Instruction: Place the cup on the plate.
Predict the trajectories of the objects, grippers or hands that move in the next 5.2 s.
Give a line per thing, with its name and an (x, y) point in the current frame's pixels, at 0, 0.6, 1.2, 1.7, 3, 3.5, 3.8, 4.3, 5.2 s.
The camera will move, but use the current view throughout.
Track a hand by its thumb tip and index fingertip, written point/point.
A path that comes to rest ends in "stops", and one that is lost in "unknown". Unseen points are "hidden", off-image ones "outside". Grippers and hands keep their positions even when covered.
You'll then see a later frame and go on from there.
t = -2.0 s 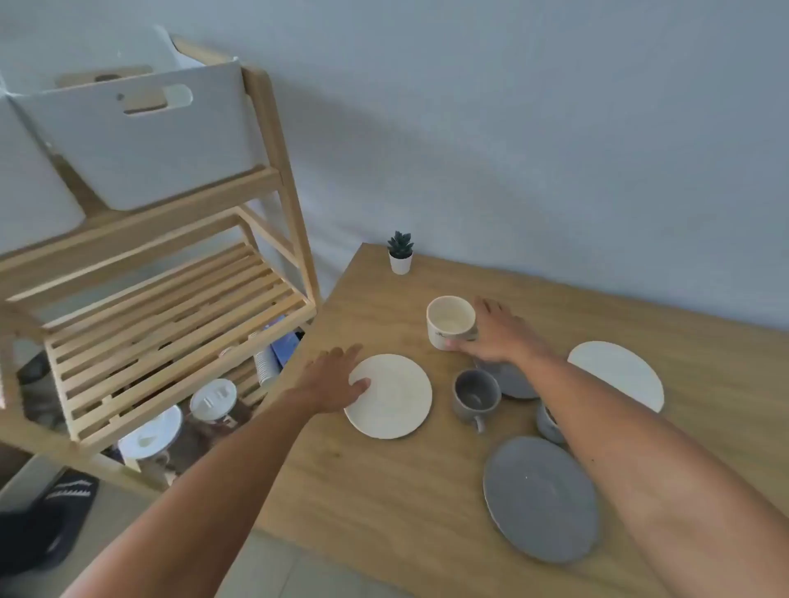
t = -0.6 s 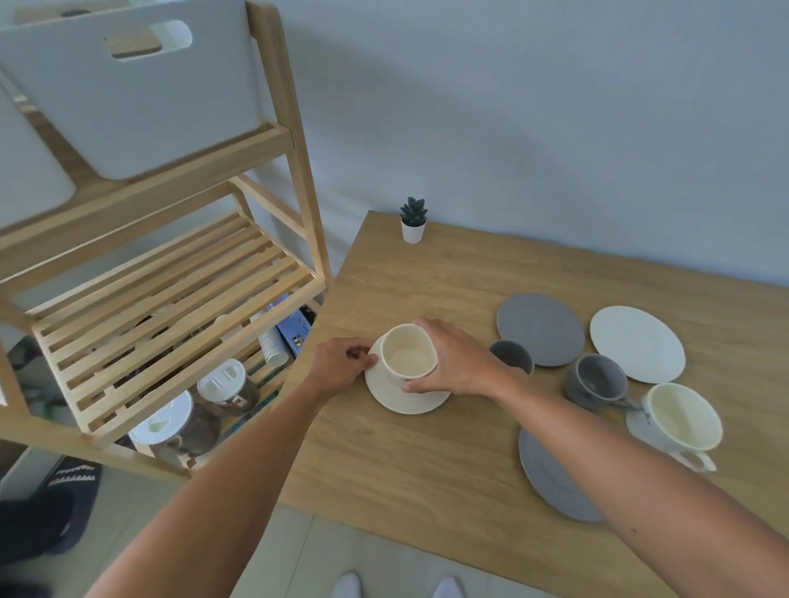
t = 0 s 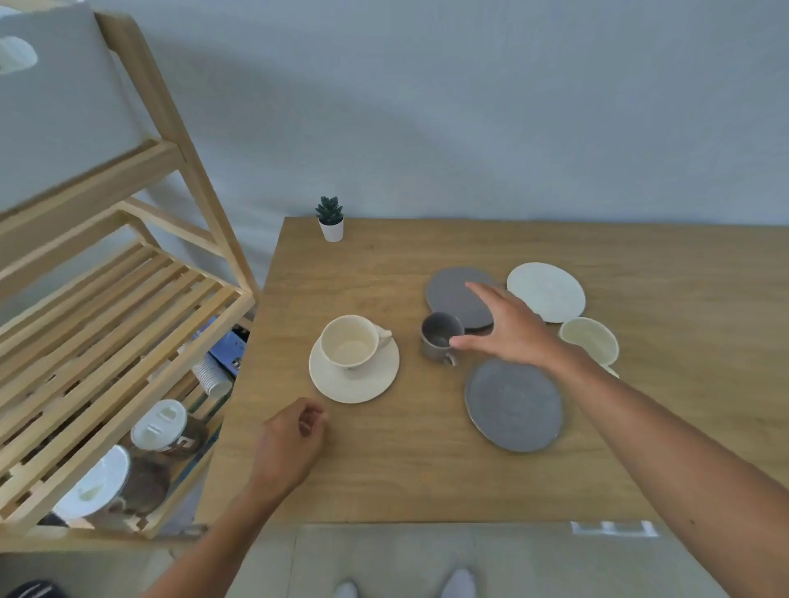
white cup: (588, 344) (588, 344) (588, 344) (588, 344) (589, 340) (568, 277) (557, 278) stops
wide gray cup: (520, 333) (526, 332) (533, 373) (524, 391) stops
left hand: (325, 417)/(326, 418) (483, 393)/(472, 386) (474, 391)/(464, 384) (476, 393)/(464, 386) (527, 295)/(511, 284) (526, 296)/(512, 291) (527, 295)/(515, 289) (492, 268)/(477, 255) (436, 286)/(433, 280)
right hand: (451, 340)/(470, 279) (521, 355)/(528, 307) (524, 395)/(522, 342) (517, 417)/(514, 354) (584, 358)/(597, 314) (570, 293)/(575, 258) (561, 294)/(563, 260) (560, 297)/(576, 247) (442, 350)/(436, 316)

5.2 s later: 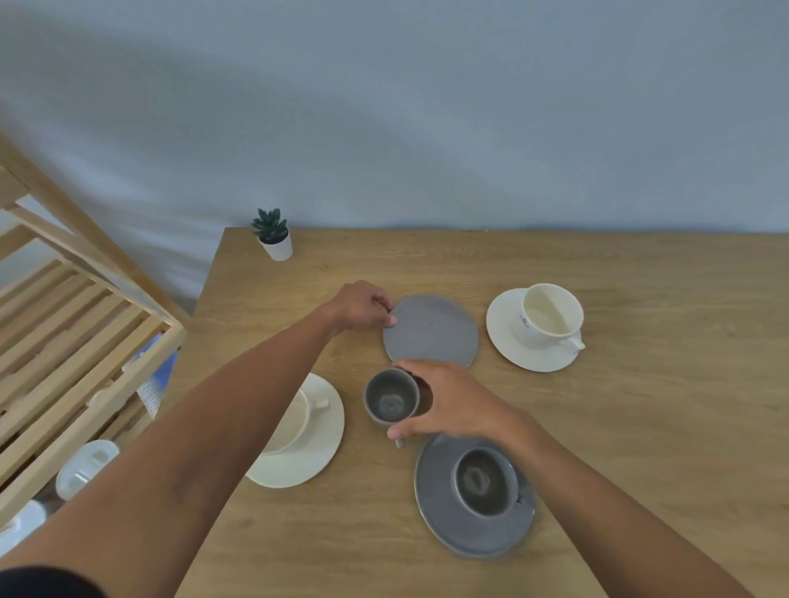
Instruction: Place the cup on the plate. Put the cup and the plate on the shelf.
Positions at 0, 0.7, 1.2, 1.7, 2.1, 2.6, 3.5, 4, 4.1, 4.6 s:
cream cup: (290, 422) (290, 422) (290, 422) (290, 422) (290, 422) (276, 417) (189, 405) outside outside outside
cream saucer: (302, 438) (302, 438) (302, 438) (302, 438) (302, 438) (284, 444) (205, 432) (14, 403) (4, 385) (4, 338)
small gray cup: (392, 397) (441, 326) (435, 320) stops
left hand: (397, 324)/(395, 315) (396, 324)/(394, 316) (393, 324)/(388, 314) (297, 342)/(291, 328) (238, 403)/(234, 387) (243, 445)/(245, 412) (170, 425)/(165, 398) outside outside outside
right hand: (386, 433)/(387, 377) (425, 348)/(434, 309) (419, 341)/(435, 309) (415, 382)/(442, 310) (357, 423)/(376, 355) (322, 439)/(330, 417) (245, 414)/(248, 369) (64, 375)/(61, 343) (51, 361)/(47, 330) (47, 315)/(54, 300)

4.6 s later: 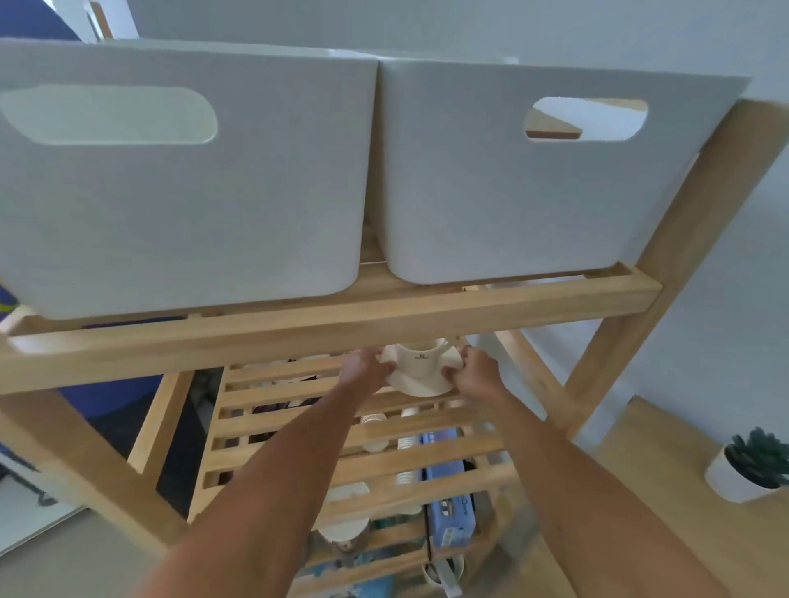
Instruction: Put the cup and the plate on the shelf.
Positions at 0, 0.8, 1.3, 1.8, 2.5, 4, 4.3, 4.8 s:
cream cup: (420, 356) (425, 346) (420, 336) stops
cream saucer: (420, 372) (424, 360) (420, 357) stops
left hand: (397, 366)/(385, 356) (395, 350)/(381, 346) (393, 358)/(383, 351) (389, 367)/(376, 352) (498, 549)/(465, 477) outside outside outside
right hand: (443, 370)/(450, 358) (450, 373)/(448, 352) (443, 370)/(450, 357) (451, 371)/(453, 352) outside/(635, 540) unknown

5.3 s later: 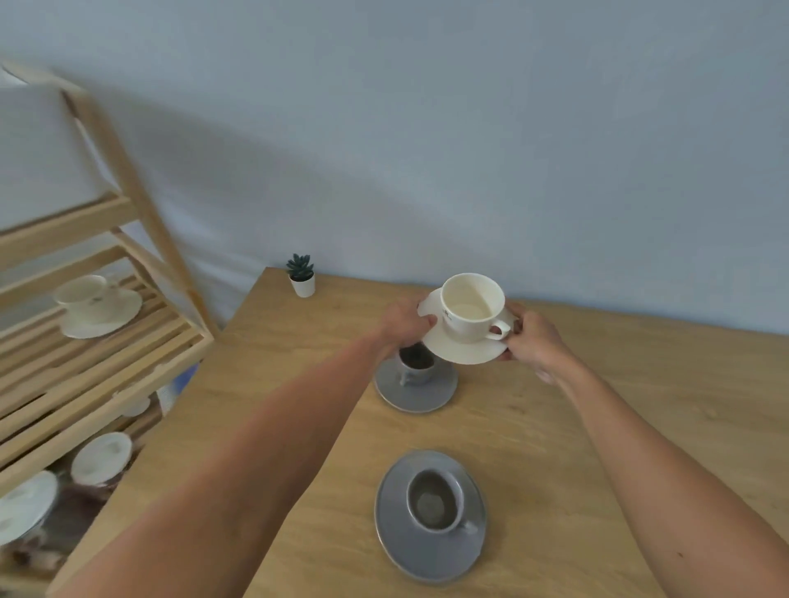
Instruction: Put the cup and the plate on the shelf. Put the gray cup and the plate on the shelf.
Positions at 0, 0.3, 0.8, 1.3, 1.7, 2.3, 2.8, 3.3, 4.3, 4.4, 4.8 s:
white cup: (472, 306) (343, 294) (67, 341) outside outside outside outside stops
white saucer: (465, 329) (347, 318) (105, 363) (32, 392) (11, 376) outside stops
left hand: (432, 318)/(435, 301) (307, 316)/(312, 298) (30, 372)/(31, 349) outside outside outside outside (53, 425)/(17, 392) (388, 379)/(380, 358) (391, 379)/(384, 358) (391, 368)/(386, 350)
right hand: (490, 336)/(487, 307) (366, 319)/(359, 297) (104, 357)/(99, 323) (32, 378)/(24, 366) (10, 364)/(13, 348) (12, 363)/(13, 342) (57, 401)/(51, 370) (146, 394)/(141, 348) (449, 389)/(463, 359) (444, 387)/(458, 360) (432, 377)/(446, 346)

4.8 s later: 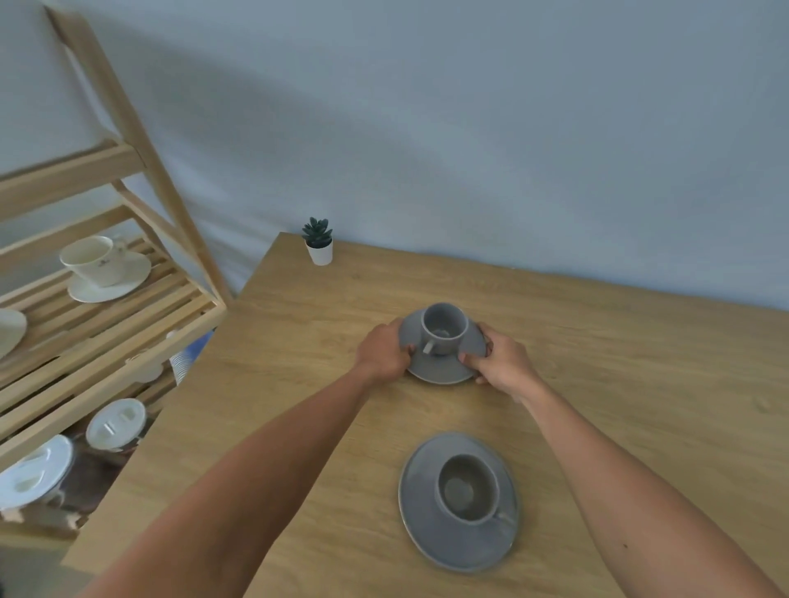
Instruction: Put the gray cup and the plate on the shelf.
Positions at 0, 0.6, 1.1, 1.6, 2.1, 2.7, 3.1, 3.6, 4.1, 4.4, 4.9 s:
wide gray cup: (469, 488) (469, 488) (469, 488) (469, 488) (469, 488) (469, 488) (469, 488) (469, 488) (464, 484) (465, 468) (336, 404)
large gray saucer: (459, 502) (459, 502) (459, 502) (459, 502) (459, 502) (459, 502) (459, 502) (459, 502) (456, 488) (458, 475) (346, 416)
small gray cup: (444, 328) (288, 302) (122, 309) (133, 306) stops
small gray saucer: (441, 348) (310, 321) (159, 328) (159, 323) (148, 315) stops
left hand: (415, 344)/(409, 324) (261, 328)/(258, 304) (98, 340)/(98, 317) (111, 330)/(108, 313) (108, 321)/(102, 317) (91, 354)/(63, 332) (206, 389)/(181, 349) (396, 469)/(376, 410) (428, 518)/(412, 453) (423, 498)/(417, 443) (298, 442)/(291, 396)
right hand: (460, 355)/(474, 322) (313, 327)/(322, 290) (155, 328)/(163, 294) (162, 320)/(169, 298) (165, 309)/(171, 301) (163, 343)/(178, 299) (284, 370)/(302, 309) (497, 461)/(512, 398) (495, 537)/(502, 497) (484, 520)/(498, 459) (360, 444)/(378, 384)

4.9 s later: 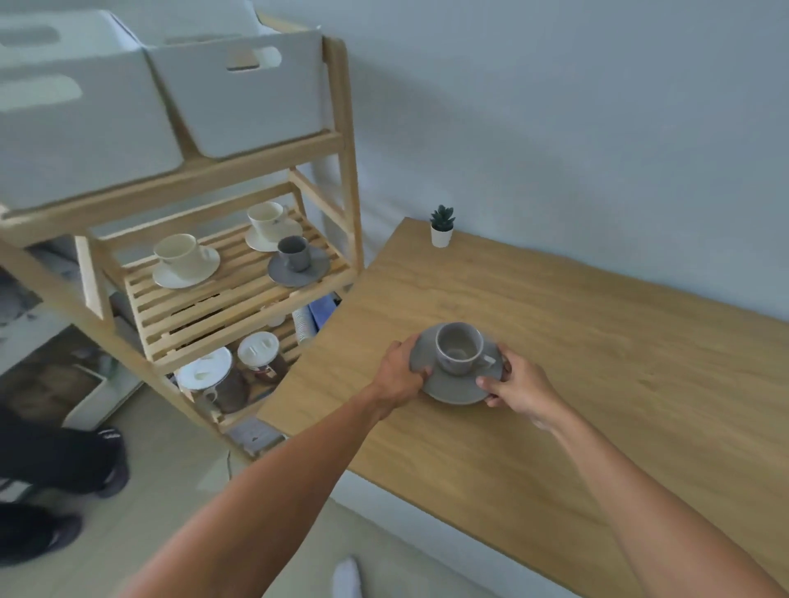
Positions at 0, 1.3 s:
wide gray cup: (459, 348) (210, 290)
large gray saucer: (456, 366) (215, 303)
left hand: (430, 368)/(424, 335) (188, 311)/(177, 291)
right hand: (474, 383)/(491, 343) (232, 303)/(236, 274)

